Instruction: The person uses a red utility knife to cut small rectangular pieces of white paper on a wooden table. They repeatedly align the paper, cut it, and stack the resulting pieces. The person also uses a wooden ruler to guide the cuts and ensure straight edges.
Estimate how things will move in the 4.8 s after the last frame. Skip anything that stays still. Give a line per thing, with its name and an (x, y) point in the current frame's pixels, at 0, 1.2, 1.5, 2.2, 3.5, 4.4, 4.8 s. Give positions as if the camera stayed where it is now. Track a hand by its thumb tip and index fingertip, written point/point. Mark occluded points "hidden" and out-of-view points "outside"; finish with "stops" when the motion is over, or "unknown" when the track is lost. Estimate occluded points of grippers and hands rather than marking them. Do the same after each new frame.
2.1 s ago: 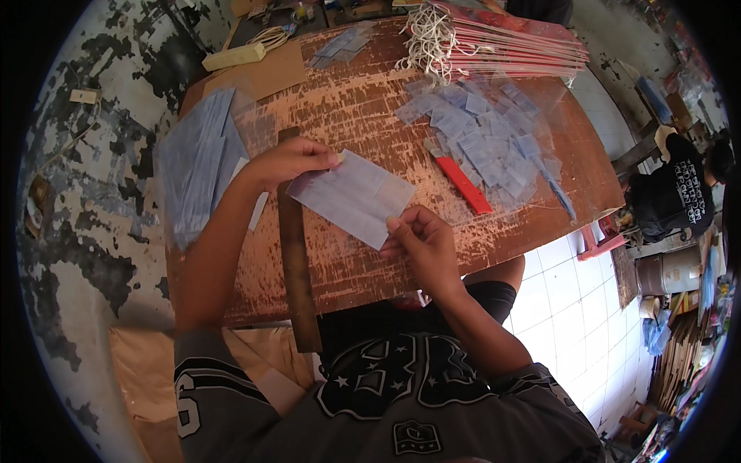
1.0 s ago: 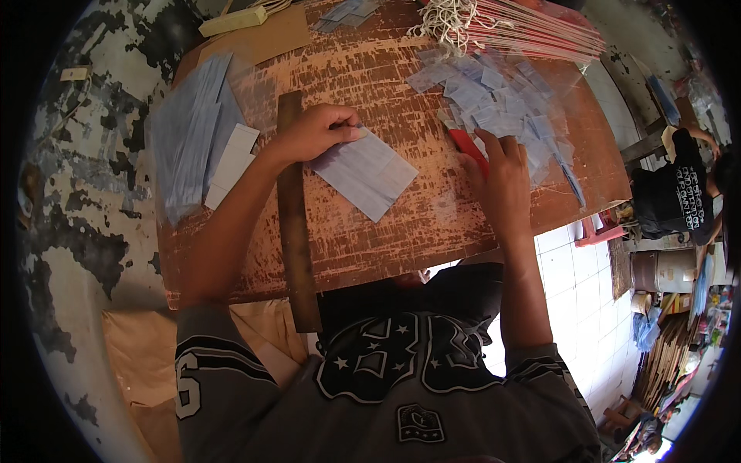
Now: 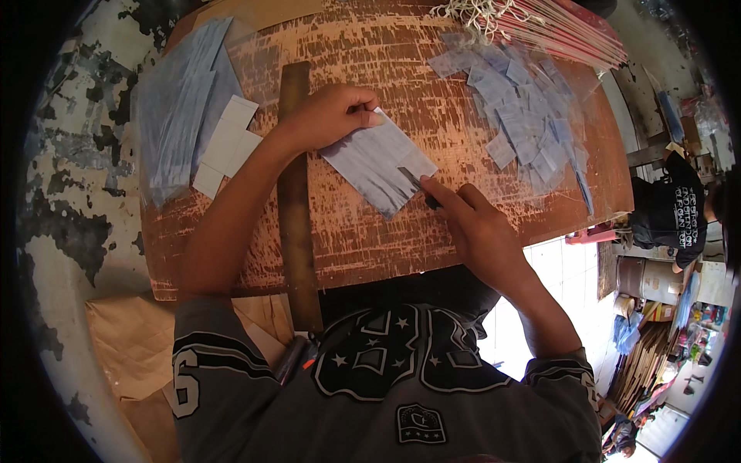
red utility knife: (428, 193) (430, 202) (434, 203) (440, 209) (432, 187) (455, 179) (462, 178)
stack of clear plastic sheets: (379, 162) (380, 163) (380, 163) (380, 162) (379, 183) stops
left hand: (383, 121)/(357, 121) (380, 120)/(355, 117) (378, 119)/(355, 116) (379, 121)/(356, 116) (401, 147)/(388, 138) (399, 149)/(383, 140) (397, 147)/(380, 136)
right hand: (445, 220)/(429, 179) (469, 239)/(438, 195) (471, 242)/(442, 199) (480, 248)/(447, 208) (464, 188)/(437, 175) (486, 181)/(460, 169) (493, 178)/(461, 166)

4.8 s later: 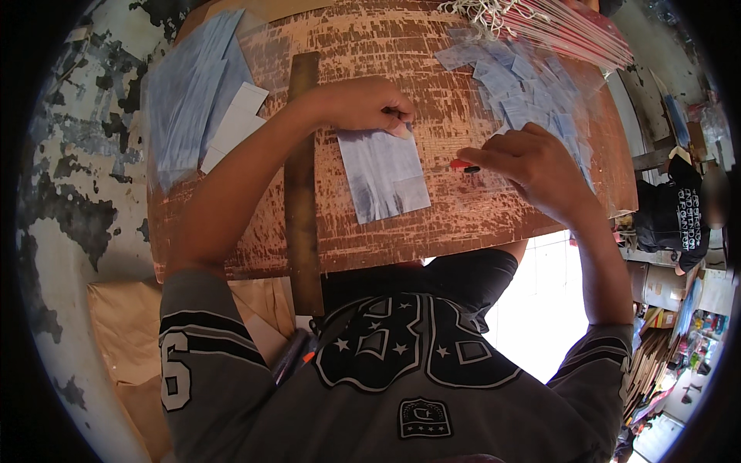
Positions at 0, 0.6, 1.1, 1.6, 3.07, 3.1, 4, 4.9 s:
red utility knife: (465, 166) (433, 175) (454, 169) (467, 170) hidden hidden (512, 142) (512, 142)
stack of clear plastic sheets: (384, 172) (383, 174) (383, 173) (383, 173) (433, 123) (435, 123) (505, 171) (467, 214)
single clear plastic sheet: hidden hidden hidden hidden (367, 107) (365, 106) (333, 79) (364, 151)
left hand: (402, 136)/(386, 125) (405, 137)/(390, 128) (406, 138)/(393, 130) (403, 138)/(387, 129) (356, 76)/(356, 83) (350, 73)/(351, 80) (306, 54)/(308, 54) (388, 107)/(388, 104)
right hand: (497, 168)/(465, 155) (464, 177)/(437, 166) (484, 175)/(458, 160) (495, 170)/(468, 155) (480, 129)/(473, 133) (484, 131)/(475, 134) (545, 184)/(535, 177) (514, 200)/(503, 198)

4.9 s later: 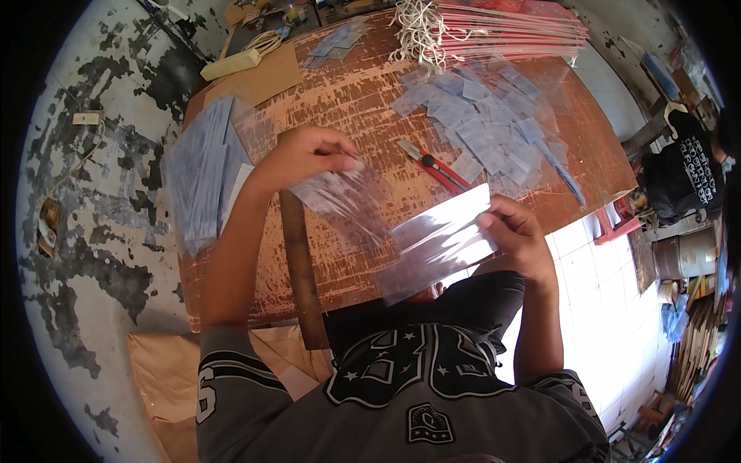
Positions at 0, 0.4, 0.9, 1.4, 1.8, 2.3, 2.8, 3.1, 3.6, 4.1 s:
stack of clear plastic sheets: (440, 242) (399, 258) (447, 202) (434, 202) (443, 228) (447, 203) (408, 174) (396, 165) (390, 146) (430, 129)
single clear plastic sheet: (344, 205) (384, 238) (448, 133) (448, 133) (366, 70) (353, 42) hidden hidden hidden hidden
left hand: (353, 165)/(354, 162) (403, 211)/(409, 201) (376, 193)/(390, 182) (389, 220)/(402, 194) (322, 100)/(333, 100) (332, 81)/(353, 91) (362, 169)/(369, 154) (348, 158)/(348, 142) (342, 154)/(335, 135) (276, 155)/(291, 168)
right hand: (481, 218)/(473, 219) (423, 239)/(423, 234) (493, 191)/(484, 191) (484, 197)/(473, 195) (490, 215)/(478, 213) (497, 204)/(485, 204) (461, 186)/(450, 181) (442, 195)/(433, 185) (446, 160)/(433, 157) (484, 150)/(471, 153)

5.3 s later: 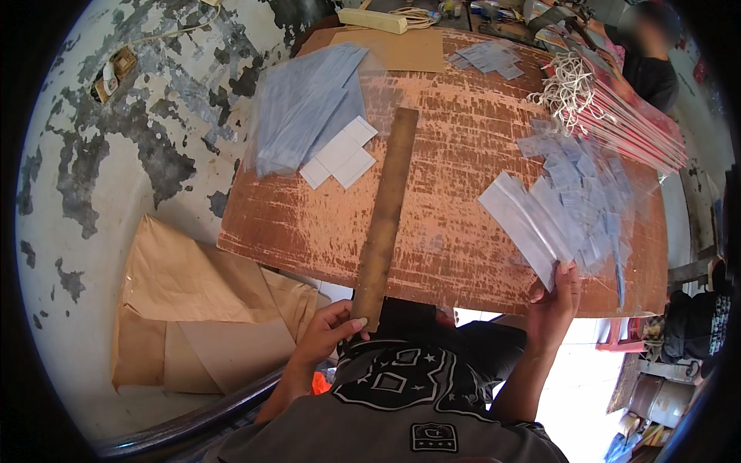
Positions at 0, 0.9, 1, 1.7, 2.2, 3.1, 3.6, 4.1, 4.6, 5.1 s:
stack of clear plastic sheets: (534, 227) (512, 229) (508, 228) (448, 245) (467, 210) (475, 215) (466, 219) (470, 224) (451, 213) (426, 209)
long brown ruler: (386, 220) (345, 170) (339, 168) (332, 154) (350, 163) stops
left hand: (361, 322)/(366, 317) (314, 241)/(320, 242) (307, 239)/(311, 240) (289, 231)/(277, 214) (402, 183)/(398, 153) (446, 265)/(440, 275) (428, 235)/(441, 232) (450, 252)/(457, 248) (421, 228)/(429, 226) (409, 211)/(409, 199)
right hand: (566, 265)/(561, 257) (539, 269)/(532, 265) (534, 265)/(527, 261) (475, 279)/(466, 268) (487, 256)/(483, 242) (496, 255)/(492, 240) (487, 262)/(485, 246) (487, 257)/(491, 237) (503, 265)/(497, 264) (545, 240)/(552, 225)

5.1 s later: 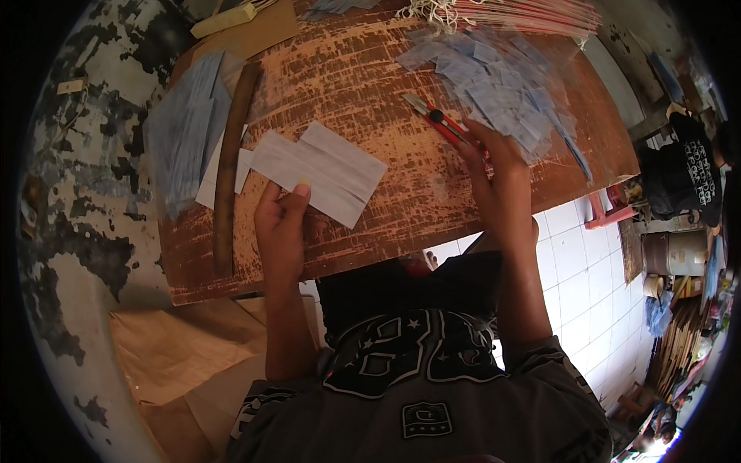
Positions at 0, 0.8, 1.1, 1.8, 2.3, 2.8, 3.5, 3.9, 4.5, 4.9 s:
red utility knife: (449, 130) (455, 121) (489, 140) (420, 205) (425, 217) (423, 217) (412, 213) (408, 214) stops
stack of clear plastic sheets: (324, 171) (345, 186) (346, 186) (349, 192) (349, 194) (348, 195) (348, 194) (348, 194) (356, 190) (357, 192)
left hand: (305, 182)/(306, 171) (335, 202)/(327, 177) (355, 206)/(334, 162) (364, 211)/(358, 180) (358, 207)/(358, 185) (355, 202)/(359, 175) (352, 202)/(362, 164) (353, 202)/(362, 165) (380, 155)/(386, 120) (382, 156)/(391, 121)
right hand: (466, 145)/(468, 126) (458, 133)/(464, 126) (476, 159)/(476, 139) (450, 224)/(406, 193) (448, 235)/(415, 205) (450, 237)/(405, 205) (447, 232)/(401, 204) (449, 236)/(397, 205) (442, 229)/(397, 200) (439, 237)/(393, 202)

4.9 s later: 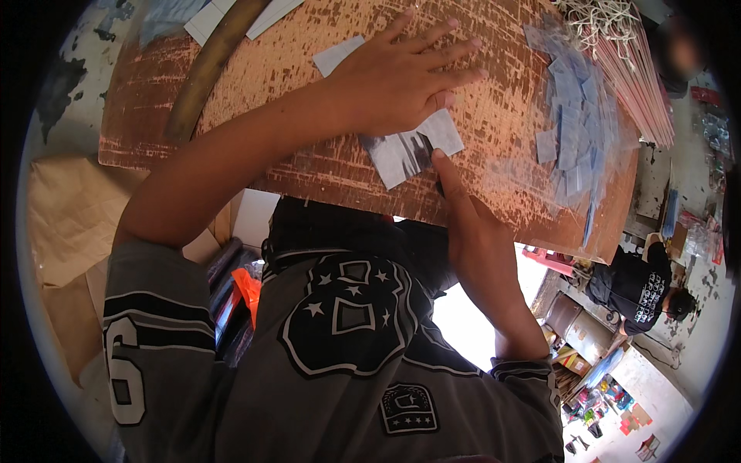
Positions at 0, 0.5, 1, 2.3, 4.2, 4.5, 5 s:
red utility knife: (435, 169) (440, 180) (441, 187) (436, 168) stops
right hand: (453, 214)/(439, 156) (459, 228)/(443, 168) (462, 240)/(446, 181) (462, 212)/(442, 159) stops

